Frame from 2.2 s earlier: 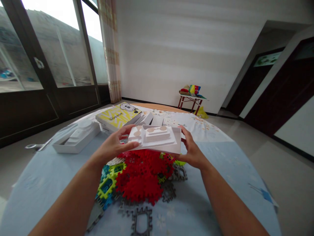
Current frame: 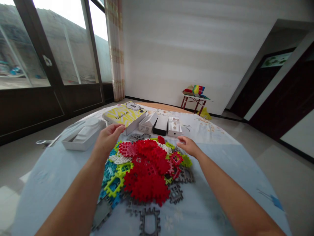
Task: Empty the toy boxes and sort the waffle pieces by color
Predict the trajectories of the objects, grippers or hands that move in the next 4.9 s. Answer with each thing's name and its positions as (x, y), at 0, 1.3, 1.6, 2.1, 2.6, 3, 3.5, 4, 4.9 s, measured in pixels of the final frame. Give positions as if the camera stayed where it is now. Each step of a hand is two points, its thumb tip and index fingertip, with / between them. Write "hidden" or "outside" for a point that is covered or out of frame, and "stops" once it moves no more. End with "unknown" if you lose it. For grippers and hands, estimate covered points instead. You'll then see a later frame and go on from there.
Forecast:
left hand: (125, 126)/(126, 127) (122, 143)/(119, 139) (110, 147)/(109, 145) (134, 161)/(137, 153) (154, 155)/(156, 143) (138, 168)/(140, 158) (155, 169)/(151, 169) (136, 156)/(136, 152) (92, 156)/(93, 156)
right hand: (177, 144)/(176, 138) (177, 162)/(177, 149) (174, 165)/(173, 154) (160, 168)/(158, 155) (184, 165)/(181, 160) (187, 165)/(184, 161) (188, 166)/(185, 161) (189, 166)/(185, 161) (194, 161)/(188, 158)

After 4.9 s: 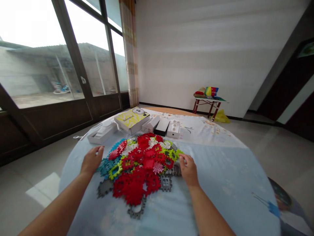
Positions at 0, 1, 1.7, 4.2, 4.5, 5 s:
right hand: (181, 157)/(179, 155) (188, 157)/(187, 157) (191, 156)/(189, 157) (187, 157)/(184, 156) (190, 158)/(187, 157) (186, 159)/(185, 158)

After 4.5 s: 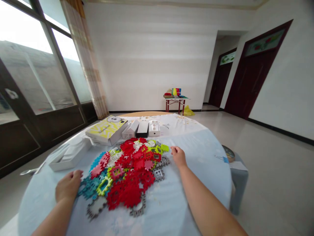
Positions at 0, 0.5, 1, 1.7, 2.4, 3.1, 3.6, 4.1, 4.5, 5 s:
left hand: (79, 172)/(82, 175) (77, 173)/(82, 176) (78, 174)/(83, 176) (79, 173)/(84, 176) (79, 174)/(83, 176) (80, 174)/(83, 176) (86, 170)/(88, 173) (107, 157)/(97, 161) (111, 153)/(106, 162) (124, 148)/(119, 150)
right hand: (173, 148)/(170, 148) (170, 150)/(168, 150) (170, 150)/(168, 151) (169, 151)/(167, 152) (169, 151)/(167, 152) (169, 151)/(167, 152) (168, 151)/(167, 152) (167, 152)/(165, 153) stops

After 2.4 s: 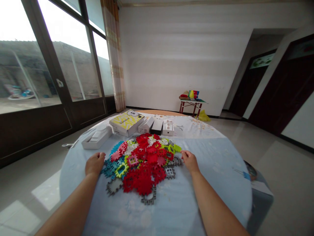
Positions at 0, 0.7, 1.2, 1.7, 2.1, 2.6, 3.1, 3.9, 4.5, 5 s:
pile of colorful waffle pieces: (142, 163) (142, 163) (142, 163) (142, 163) (143, 163) (145, 162) (147, 163) (147, 165) (154, 165) (151, 166)
left hand: (103, 154)/(106, 156) (104, 154)/(106, 157) (108, 152)/(109, 155) (125, 145)/(116, 147) (130, 142)/(124, 149) (141, 140)/(136, 141) (157, 142)/(154, 135) (127, 151)/(130, 150) (156, 139)/(155, 134) (133, 134)/(132, 133)

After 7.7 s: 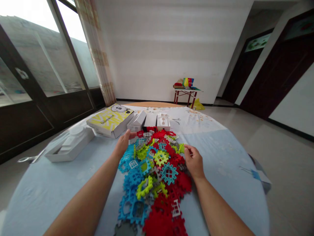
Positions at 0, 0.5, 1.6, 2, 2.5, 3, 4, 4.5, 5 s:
pile of colorful waffle pieces: (155, 176) (155, 175) (157, 166) (157, 158) (160, 156) (157, 163) stops
left hand: (129, 130)/(137, 135) (112, 145)/(122, 149) (128, 148)/(131, 147) (126, 148)/(129, 149) (137, 136)/(139, 134) (134, 130)/(138, 130) (139, 166)/(142, 154) (154, 141)/(151, 133) (143, 142)/(143, 138)
right hand: (186, 148)/(183, 146) outside outside/(149, 218) (154, 199)/(151, 172) (158, 172)/(158, 154) (173, 159)/(171, 149) (180, 151)/(181, 144) (179, 151)/(180, 143) (183, 148)/(182, 143)

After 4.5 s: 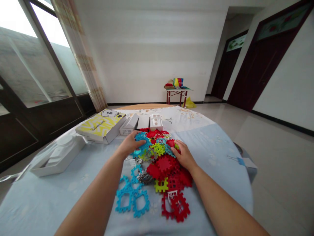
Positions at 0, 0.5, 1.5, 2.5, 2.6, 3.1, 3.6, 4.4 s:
large white open box with insert: (59, 157) (59, 157) (59, 157) (59, 157) (59, 157) (59, 157) (77, 144) (98, 129)
yellow and white patterned box: (102, 126) (102, 126) (102, 126) (102, 126) (102, 126) (102, 126) (109, 124) (119, 121)
narrow white box: (129, 125) (129, 125) (129, 125) (129, 125) (129, 125) (129, 125) (129, 125) (138, 120)
white box with black end: (143, 123) (143, 123) (143, 123) (143, 123) (143, 123) (143, 123) (143, 123) (149, 121)
left hand: (147, 142)/(144, 134) (137, 144)/(136, 140) (129, 159)/(129, 151) (125, 158)/(130, 155) (122, 157)/(125, 153) (62, 166)/(56, 165) unknown
right hand: (172, 149)/(173, 141) (175, 146)/(174, 141) (168, 151)/(170, 141) (180, 144)/(177, 146) (178, 145)/(176, 147) (176, 147)/(175, 148) stops

